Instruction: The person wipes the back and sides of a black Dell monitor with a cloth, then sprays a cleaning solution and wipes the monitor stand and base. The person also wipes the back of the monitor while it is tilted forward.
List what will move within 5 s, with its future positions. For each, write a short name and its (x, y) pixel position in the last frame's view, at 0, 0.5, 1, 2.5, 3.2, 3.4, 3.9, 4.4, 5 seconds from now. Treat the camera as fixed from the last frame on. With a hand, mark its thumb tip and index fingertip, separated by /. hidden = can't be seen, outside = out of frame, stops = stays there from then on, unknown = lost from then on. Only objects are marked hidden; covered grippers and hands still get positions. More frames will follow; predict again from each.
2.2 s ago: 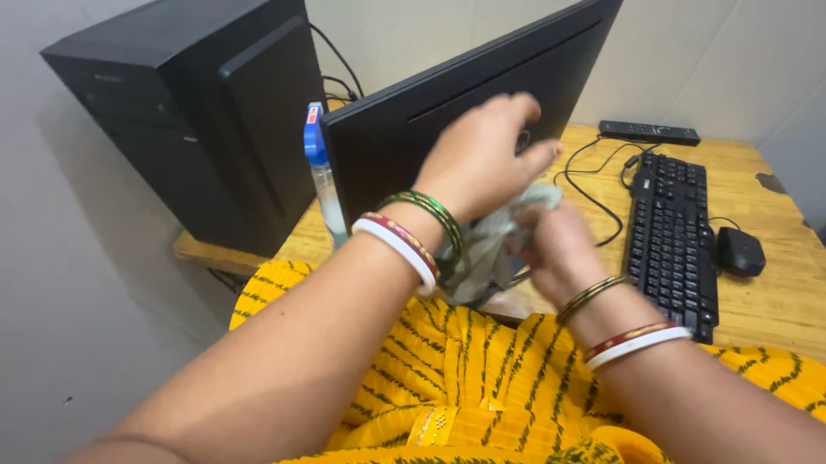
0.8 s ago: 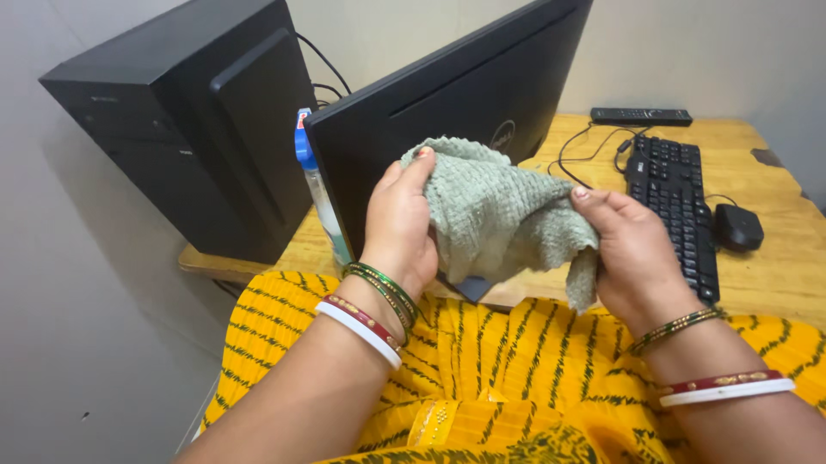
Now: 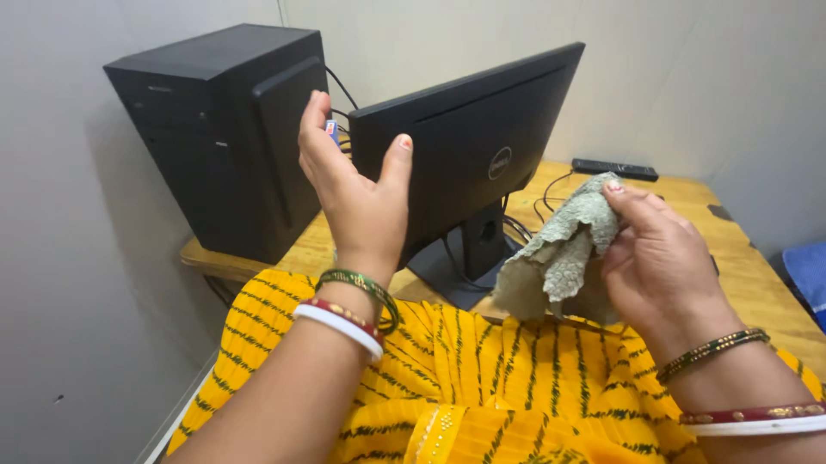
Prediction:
pale green cloth: (561, 251) (512, 251) (534, 236) (414, 176) (500, 155) (508, 153) (538, 154) (471, 149) (356, 130)
black Dell monitor: (465, 155) (464, 153) (460, 159) (398, 157) (454, 147) (455, 143) (455, 141) (453, 144) (474, 138)
left hand: (403, 145)/(327, 100) (386, 96)/(382, 98) (361, 109)/(359, 104) (342, 112)/(350, 109) (343, 111)/(355, 108) (341, 107)/(355, 106) (341, 104)/(356, 103) (338, 109)/(353, 108) (332, 110)/(352, 117)
right hand: (616, 188)/(610, 189) (564, 198)/(551, 194) (571, 186)/(570, 183) (421, 139)/(404, 124) (521, 104)/(511, 101) (532, 101)/(523, 96) (568, 75)/(572, 89) (482, 138)/(480, 101) (368, 128)/(344, 67)

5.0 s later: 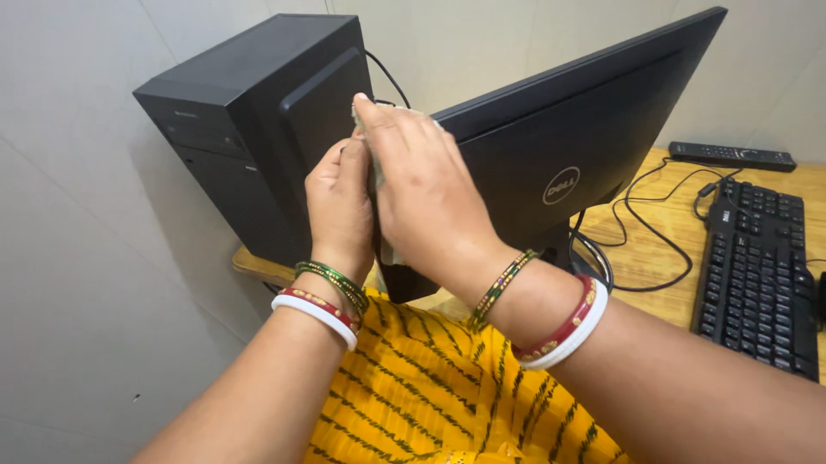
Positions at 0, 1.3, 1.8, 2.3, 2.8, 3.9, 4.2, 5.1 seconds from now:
pale green cloth: (376, 174) (579, 154) (354, 160) (514, 211) (586, 159) (646, 130) (650, 130) (538, 194)
black Dell monitor: (529, 165) (460, 191) (519, 172) (491, 191) (510, 182) (519, 179) (523, 181) (506, 191)
left hand: (356, 138)/(381, 143) (406, 183)/(392, 154) (390, 193)/(393, 161) (380, 214)/(393, 164) (389, 122)/(409, 63) (535, 97)/(523, 83) (535, 96)/(524, 85) (521, 100)/(519, 86)
right hand: (390, 169)/(358, 101) (493, 134)/(463, 98) (385, 198)/(357, 182) (516, 145)/(504, 141) (618, 113)/(591, 83) (651, 85)/(650, 93) (648, 82)/(645, 91) (553, 112)/(538, 76)

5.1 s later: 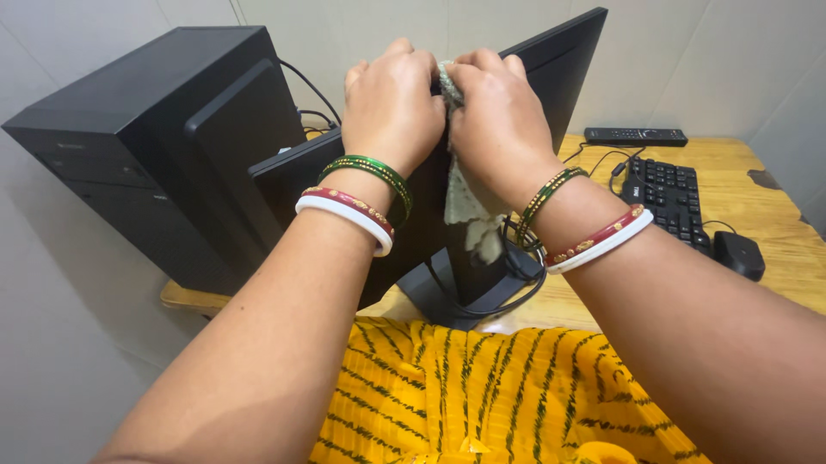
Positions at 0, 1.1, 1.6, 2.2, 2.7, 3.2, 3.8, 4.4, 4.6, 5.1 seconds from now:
pale green cloth: (462, 187) (535, 155) (473, 145) (469, 142) (529, 143) (567, 133) (540, 172) (535, 177) (535, 152) (557, 127)
black Dell monitor: (432, 187) (452, 174) (430, 177) (439, 177) (451, 170) (449, 165) (449, 167) (460, 179) (464, 175) (465, 163)
left hand: (434, 97)/(431, 84) (458, 80)/(434, 86) (471, 62)/(432, 84) (437, 95)/(436, 87) (438, 100)/(433, 96) (443, 97)/(435, 93) (441, 96)/(435, 91) (452, 99)/(452, 88) (467, 82)/(473, 71) (480, 82)/(479, 69)
right hand: (465, 106)/(446, 72) (549, 74)/(538, 55) (490, 87)/(484, 54) (482, 106)/(460, 62) (548, 67)/(531, 31) (593, 52)/(590, 49) (567, 116)/(563, 111) (560, 122)/(580, 95) (559, 109)/(570, 71) (583, 42)/(582, 34)

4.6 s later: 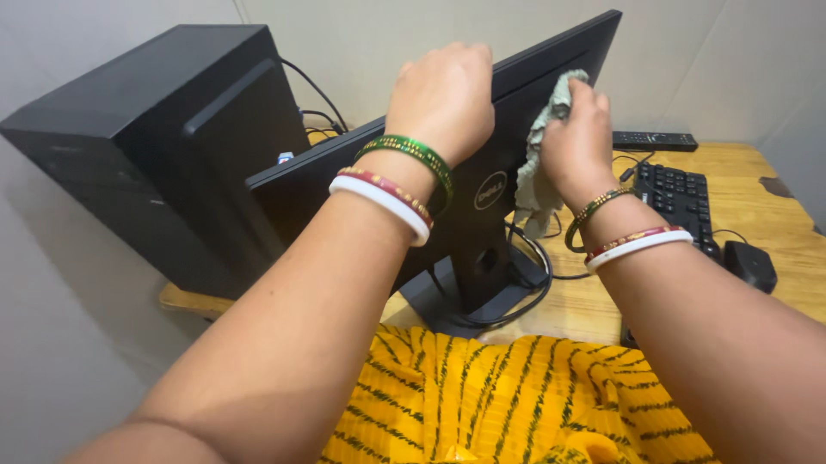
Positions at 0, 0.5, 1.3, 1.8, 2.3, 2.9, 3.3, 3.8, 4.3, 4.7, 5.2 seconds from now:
pale green cloth: (537, 161) (559, 135) (538, 210) (553, 166) (477, 203) (524, 177) (508, 229) (489, 143) (503, 149) (498, 238) (481, 240)
black Dell monitor: (465, 187) (466, 174) (470, 175) (465, 180) (458, 190) (467, 184) (463, 184) (448, 188) (448, 173) (440, 185) (444, 186)
left hand: (468, 93)/(474, 81) (481, 92)/(480, 79) (489, 96)/(483, 77) (488, 102)/(480, 82) (495, 93)/(477, 86) (486, 95)/(480, 86) (482, 93)/(480, 81) (465, 111)/(469, 90) (429, 113)/(415, 109) (422, 118)/(413, 116) (421, 117)/(411, 117)
right hand: (562, 118)/(574, 79) (587, 48)/(586, 40) (563, 176)/(562, 176) (570, 115)/(563, 103) (507, 157)/(502, 98) (560, 124)/(569, 97) (531, 187)/(526, 172) (482, 166)/(502, 102) (503, 166)/(516, 84) (514, 198)/(546, 156) (495, 200)/(520, 168)

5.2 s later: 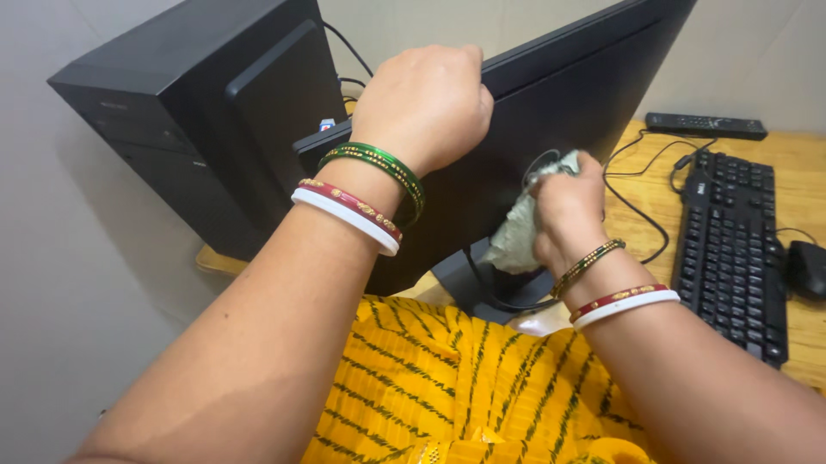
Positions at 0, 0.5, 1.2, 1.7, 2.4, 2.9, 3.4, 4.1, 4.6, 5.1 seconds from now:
pale green cloth: (520, 226) (483, 207) (499, 263) (528, 288) (519, 257) (522, 269) (504, 304) (511, 286) (526, 272) (513, 269)
black Dell monitor: (490, 165) (500, 130) (486, 170) stops
right hand: (540, 183)/(571, 150) (480, 232)/(504, 151) (518, 233)/(557, 190) (550, 255)/(559, 232) (529, 266)/(534, 238) (529, 280)/(532, 247) (520, 273)/(518, 256) (527, 263)/(521, 247) (559, 228)/(550, 225) (548, 224)/(538, 224)

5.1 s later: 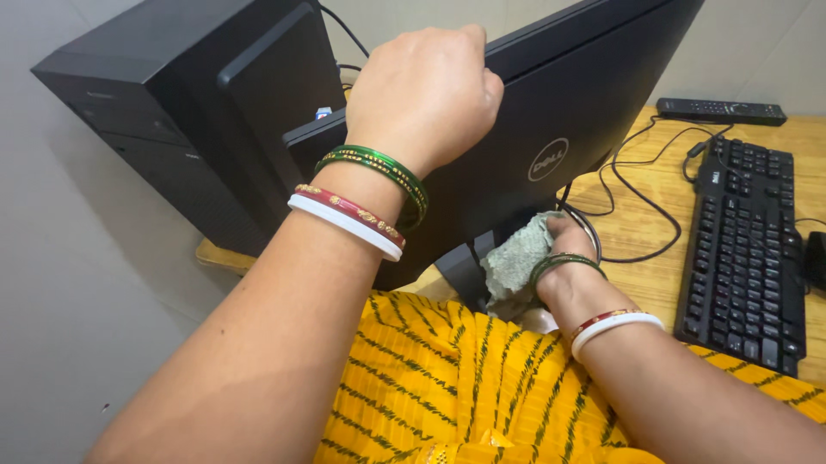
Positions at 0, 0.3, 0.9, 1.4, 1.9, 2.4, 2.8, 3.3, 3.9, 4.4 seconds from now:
pale green cloth: (516, 260) (517, 256) (525, 265) (526, 252) (526, 267) (546, 232) (534, 239) (528, 245) stops
right hand: (553, 215)/(543, 214) (548, 210)/(534, 213) (520, 265)/(518, 254) (530, 272)/(527, 256) (537, 245)/(528, 239) (548, 229)/(581, 203) (533, 252)/(545, 242) (525, 274)/(532, 253) (545, 244)/(545, 242) (535, 280)/(534, 255)

